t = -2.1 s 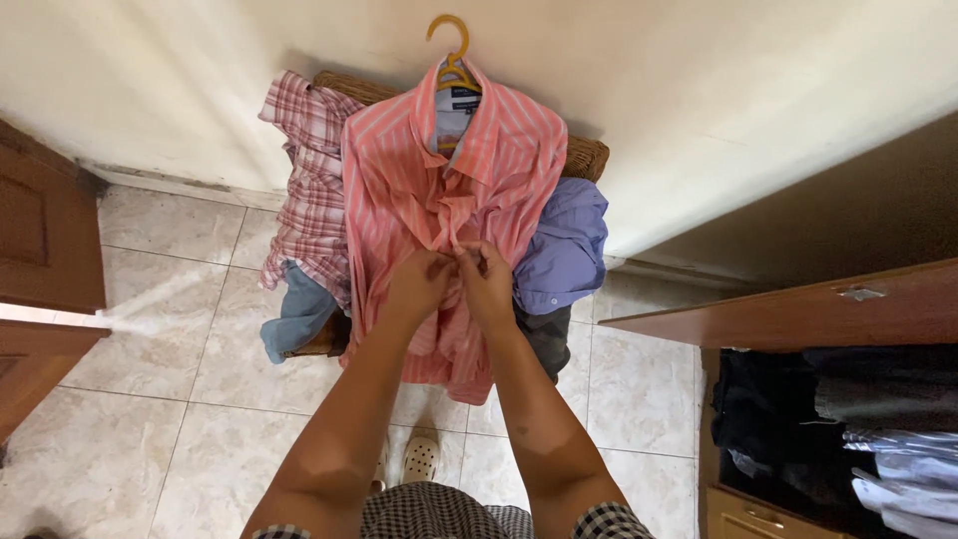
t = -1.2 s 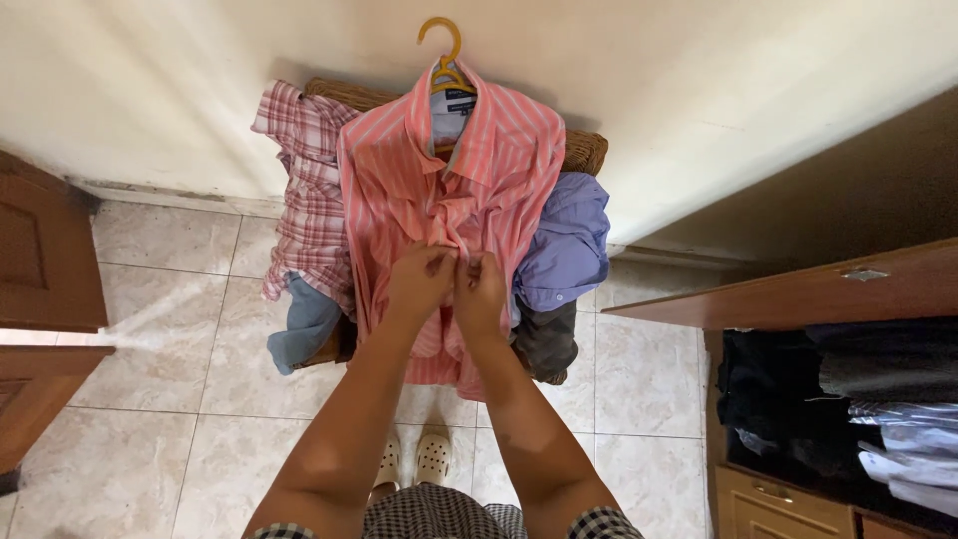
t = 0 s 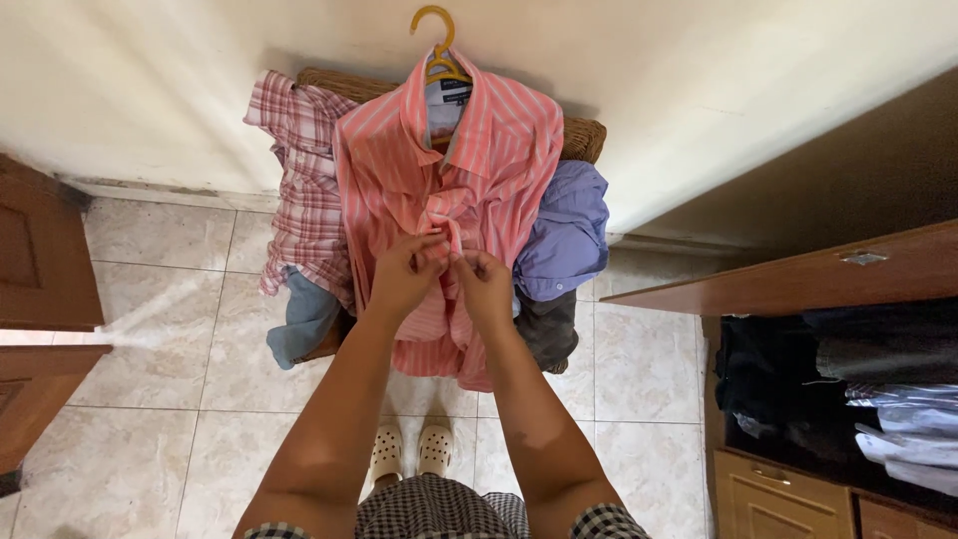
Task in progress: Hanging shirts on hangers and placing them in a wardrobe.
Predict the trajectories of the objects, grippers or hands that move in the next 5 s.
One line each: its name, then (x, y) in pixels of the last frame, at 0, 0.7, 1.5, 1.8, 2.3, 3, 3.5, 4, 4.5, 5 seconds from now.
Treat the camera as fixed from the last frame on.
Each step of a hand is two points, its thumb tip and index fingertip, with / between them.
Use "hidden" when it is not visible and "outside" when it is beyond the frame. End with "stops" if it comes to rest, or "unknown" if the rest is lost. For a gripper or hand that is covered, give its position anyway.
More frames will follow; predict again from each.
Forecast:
left hand: (443, 263)/(440, 236) (441, 257)/(434, 234) (435, 255)/(429, 241) (438, 257)/(425, 242) (420, 246)/(420, 237) (448, 267)/(448, 267) (456, 279)/(453, 266) (456, 279)/(460, 270) (459, 285)/(455, 273) (458, 285)/(457, 278)
right hand: (456, 257)/(453, 259) (464, 259)/(452, 254) (452, 266)/(449, 259) (458, 259)/(448, 260) (464, 270)/(459, 276) (494, 260)/(505, 261) (479, 273)/(473, 268) (479, 271)/(479, 269) (475, 282)/(474, 289) (473, 286)/(470, 281)

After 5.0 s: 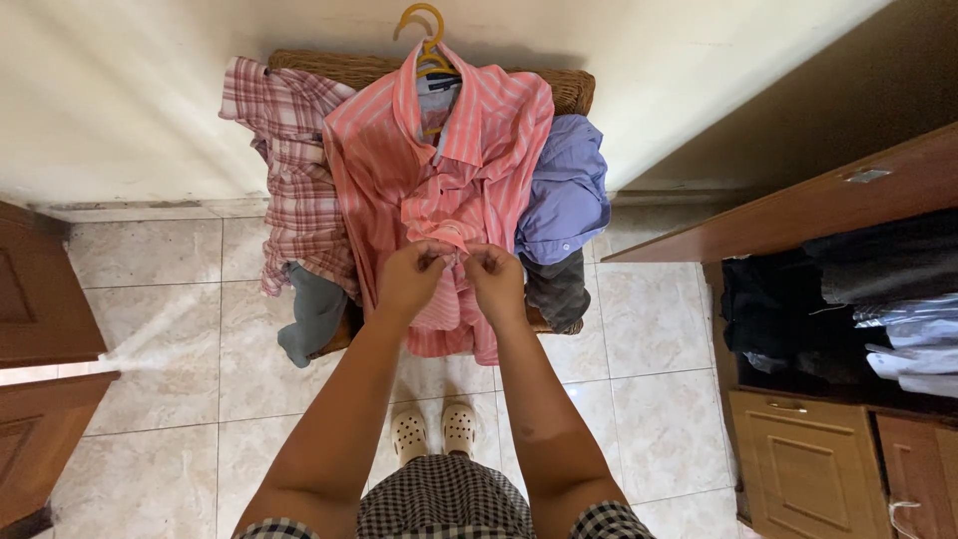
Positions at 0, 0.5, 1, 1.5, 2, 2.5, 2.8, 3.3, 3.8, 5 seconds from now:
left hand: (449, 258)/(448, 251) (444, 252)/(442, 246) (439, 257)/(442, 251) (443, 251)/(428, 238) (451, 255)/(432, 224) (428, 257)/(428, 249) (460, 264)/(454, 248) (449, 246)/(453, 243) (448, 254)/(442, 245) (447, 251)/(433, 247)
right hand: (465, 257)/(461, 252) (458, 261)/(455, 254) (457, 259)/(459, 254) (460, 255)/(454, 251) (464, 260)/(460, 255) (482, 239)/(484, 239) (473, 239)/(475, 233) (462, 255)/(460, 242) (460, 239)/(457, 244) (477, 228)/(478, 235)

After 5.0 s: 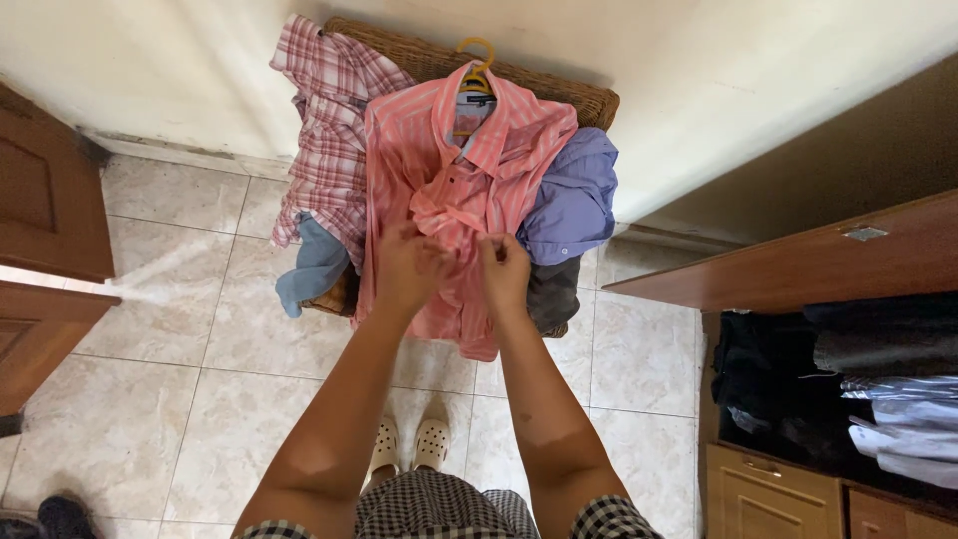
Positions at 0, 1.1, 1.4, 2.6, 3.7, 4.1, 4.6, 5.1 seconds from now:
pink striped shirt: (457, 207) (454, 209) (455, 210) (447, 210) (449, 233) (447, 245) (468, 311) (487, 353)
yellow plastic hanger: (474, 78) (474, 78) (474, 78) (474, 78) (449, 37) (449, 34) outside outside
left hand: (448, 254)/(434, 247) (445, 252)/(442, 250) (446, 252)/(443, 249) (445, 242)/(441, 236) (440, 154)/(433, 111) (444, 159)/(434, 163) (471, 220)/(455, 216) (441, 289)/(427, 268)
right hand: (482, 236)/(482, 243) (459, 258)/(470, 256) (460, 257)/(472, 261) (463, 237)/(466, 232) (479, 110)/(475, 109) (479, 110)/(476, 100) (504, 217)/(505, 197) (526, 272)/(535, 266)

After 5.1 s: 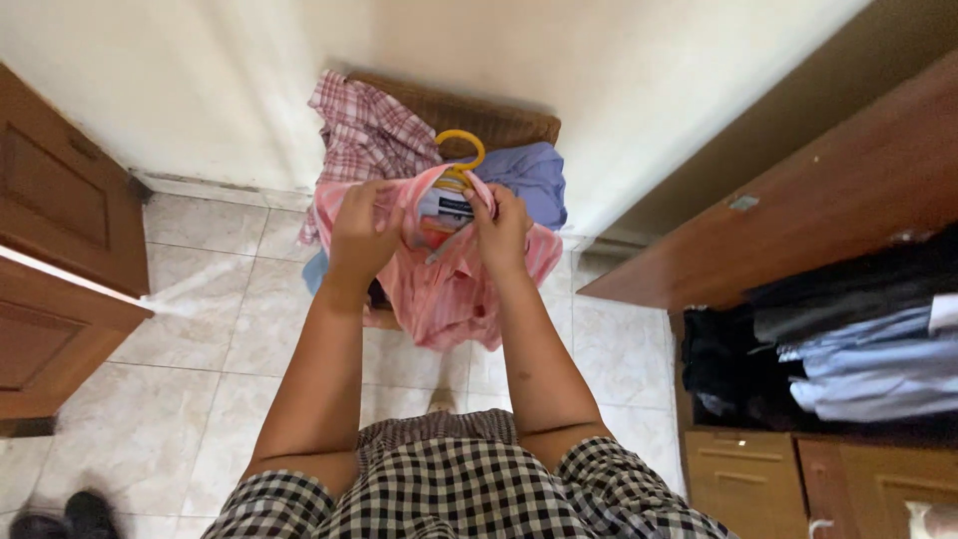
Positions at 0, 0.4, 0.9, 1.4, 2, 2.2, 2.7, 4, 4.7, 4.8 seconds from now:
pink striped shirt: (442, 262) (439, 270) (531, 362) (587, 401) (620, 415) (626, 417) (637, 433) (668, 395) (637, 383) (639, 380)
yellow plastic hanger: (455, 174) (458, 199) (609, 296) (706, 383) (735, 415) (729, 415) (756, 417) (783, 357) (757, 342) (751, 339)
left hand: (401, 205)/(387, 184) (409, 237)/(402, 202) (547, 289)/(539, 256) (615, 340)/(624, 309) (639, 352)/(639, 335) (648, 340)/(642, 324) (679, 376)/(685, 345) (716, 334)/(708, 317) (702, 334)/(701, 314) (696, 331)/(696, 308)
right hand: (468, 193)/(476, 193) (473, 217)/(483, 213) (597, 291)/(602, 285) (728, 359)/(736, 352) (708, 355)/(705, 345) (696, 354)/(700, 343) (735, 362)/(727, 348) (741, 381)/(771, 379) (723, 372)/(759, 363) (711, 385)/(778, 387)

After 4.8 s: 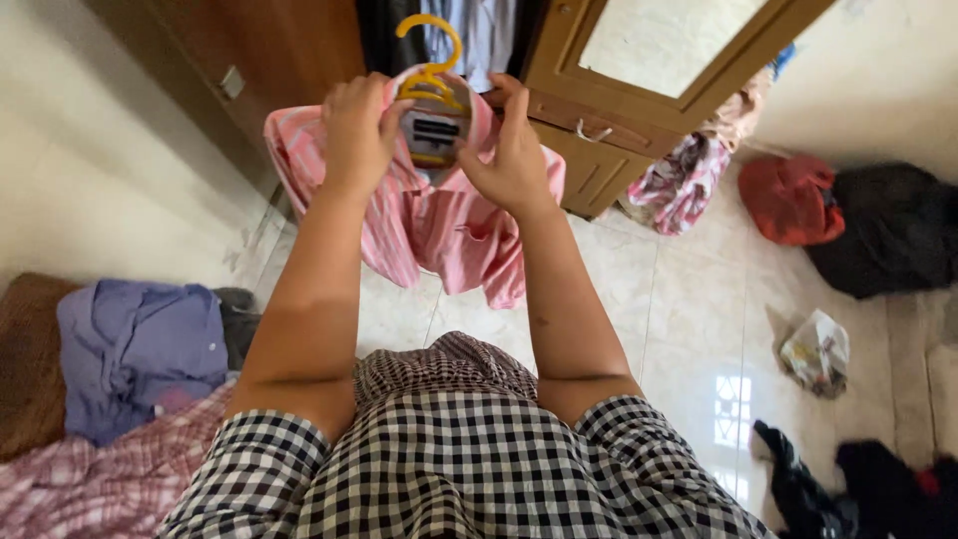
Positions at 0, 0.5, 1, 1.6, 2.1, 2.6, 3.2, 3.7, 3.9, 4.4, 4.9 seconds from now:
pink striped shirt: (430, 198) (508, 184) (597, 182) (574, 183) (565, 169) (547, 169) (512, 173) (504, 174) (492, 192) (494, 256) (489, 242)
yellow plastic hanger: (428, 82) (497, 74) (568, 74) (569, 58) hidden hidden hidden hidden hidden hidden hidden
left hand: (411, 102)/(388, 85) (471, 137)/(444, 107) (565, 185)/(566, 176) (552, 200)/(532, 196) (550, 193)/(551, 188) (542, 183)/(541, 175) (518, 184)/(515, 178) (519, 177)/(519, 159) (510, 169)/(508, 155) (503, 171)/(499, 154) (497, 179)/(492, 152)
right hand: (463, 138)/(494, 80) (544, 155)/(551, 149) (563, 179)/(559, 164) (546, 168)/(552, 143) (546, 154)/(553, 135) (545, 170)/(537, 163) (515, 170)/(507, 166) (515, 156)/(507, 151) (508, 149)/(496, 145) (503, 149)/(490, 141) (502, 144)/(502, 119)

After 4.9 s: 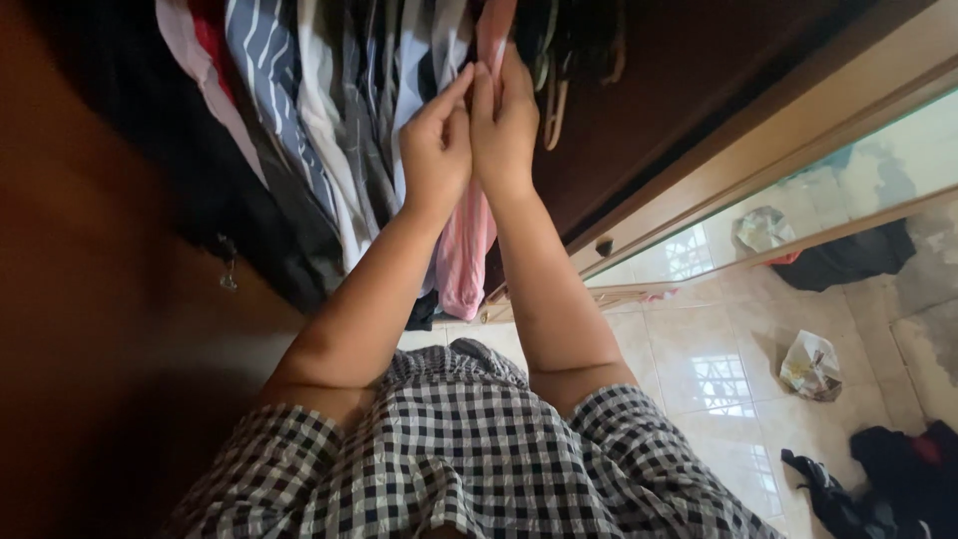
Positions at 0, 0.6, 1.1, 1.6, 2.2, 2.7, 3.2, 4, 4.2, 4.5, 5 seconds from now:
pink striped shirt: (472, 183) (449, 168) (371, 237) stops
blue plastic hanger: hidden hidden hidden hidden hidden hidden (415, 34) (366, 34) (347, 8) outside outside
left hand: (458, 110)/(467, 73) (417, 90)/(422, 64) (426, 77)/(433, 57) (473, 81)/(461, 23) (456, 91)/(443, 39) (446, 94)/(443, 34) (407, 129)/(393, 83) (161, 138)/(201, 111) (133, 143)/(181, 121) outside/(40, 114) outside
right hand: (484, 70)/(498, 37) (433, 65)/(438, 48) (452, 48)/(439, 45) (486, 79)/(516, 42) (461, 89)/(486, 40) (451, 83)/(461, 45) (409, 84)/(413, 105) (203, 184)/(199, 152) (189, 179)/(180, 154) (50, 159)/(39, 132) outside

